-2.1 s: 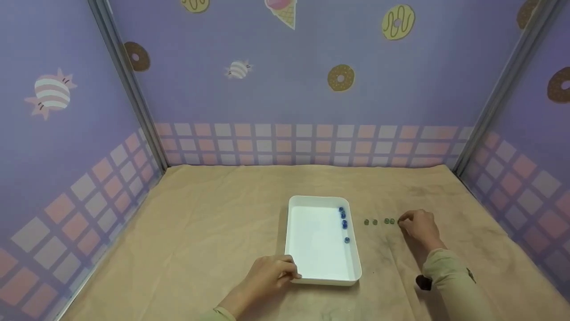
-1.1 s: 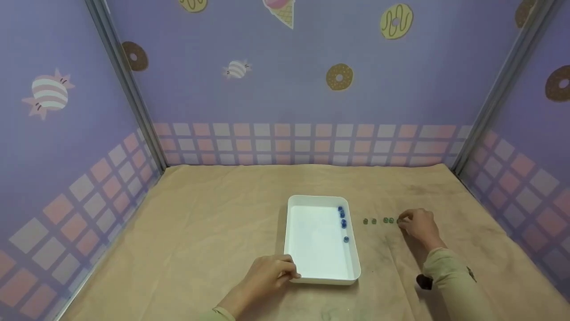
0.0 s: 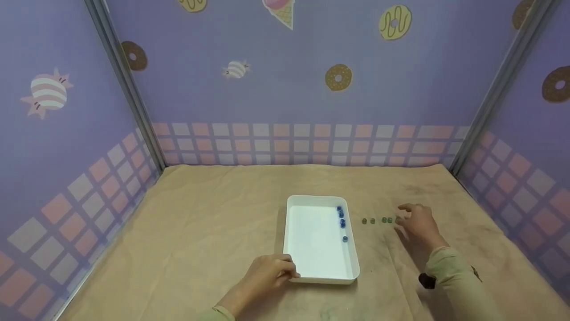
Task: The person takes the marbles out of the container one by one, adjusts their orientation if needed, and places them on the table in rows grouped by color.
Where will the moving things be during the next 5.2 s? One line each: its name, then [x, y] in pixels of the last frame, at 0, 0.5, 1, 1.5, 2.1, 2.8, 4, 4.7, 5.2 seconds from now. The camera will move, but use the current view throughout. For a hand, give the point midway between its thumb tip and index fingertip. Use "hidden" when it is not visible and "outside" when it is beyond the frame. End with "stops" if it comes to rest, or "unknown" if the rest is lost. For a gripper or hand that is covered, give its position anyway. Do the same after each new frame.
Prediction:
left hand: [294, 273] [294, 274] [293, 273] [293, 273] [293, 273] [293, 271] [289, 244] [297, 227] [307, 213]
right hand: [394, 210] [392, 208] [382, 211] [366, 221] [354, 239] [350, 252] [347, 274] stops

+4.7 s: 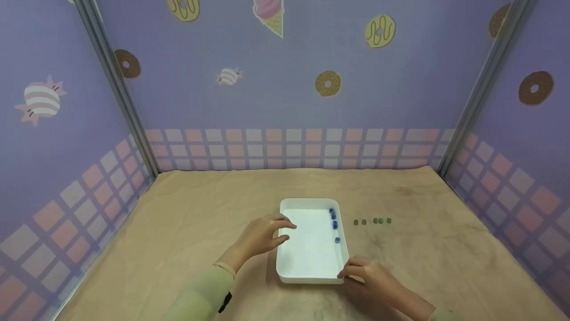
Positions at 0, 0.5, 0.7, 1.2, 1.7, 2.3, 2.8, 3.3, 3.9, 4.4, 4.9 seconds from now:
left hand: [290, 228] [300, 214] [306, 209] [317, 204] [323, 206] [329, 225] [333, 232] [334, 234] [332, 232] [326, 215] [303, 201]

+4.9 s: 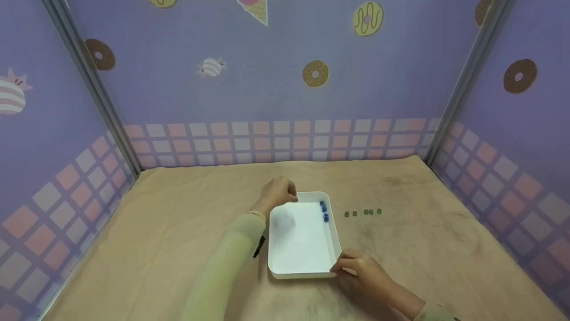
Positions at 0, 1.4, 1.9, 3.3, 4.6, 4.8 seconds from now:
left hand: [293, 196] [258, 202] [259, 215] [259, 221] stops

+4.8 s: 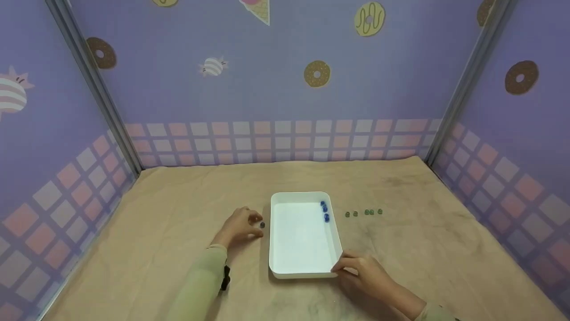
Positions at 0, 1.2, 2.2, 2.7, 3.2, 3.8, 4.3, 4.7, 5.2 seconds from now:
blue marble: [327, 219] [327, 219] [327, 219] [327, 219] [327, 219] [327, 222] [326, 221] [326, 214] [321, 206]
left hand: [260, 223] [271, 184] [307, 192] [318, 201] [323, 210] [325, 218] [324, 219] [322, 212] [319, 203]

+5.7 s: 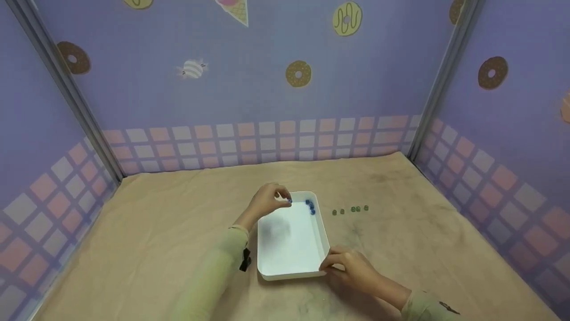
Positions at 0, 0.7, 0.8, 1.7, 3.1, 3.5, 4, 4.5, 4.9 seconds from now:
blue marble: [289, 201] [259, 201] [254, 201] [241, 212] [241, 227] stops
left hand: [289, 199] [258, 198] [253, 198] [239, 210] [240, 225] [240, 224] [240, 224] [238, 221] [238, 203]

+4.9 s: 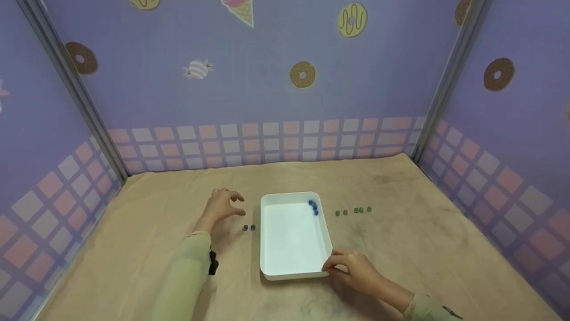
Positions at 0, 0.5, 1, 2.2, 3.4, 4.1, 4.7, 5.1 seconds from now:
left hand: [241, 203] [248, 193] [257, 188] [301, 195] [314, 208] [313, 213] stops

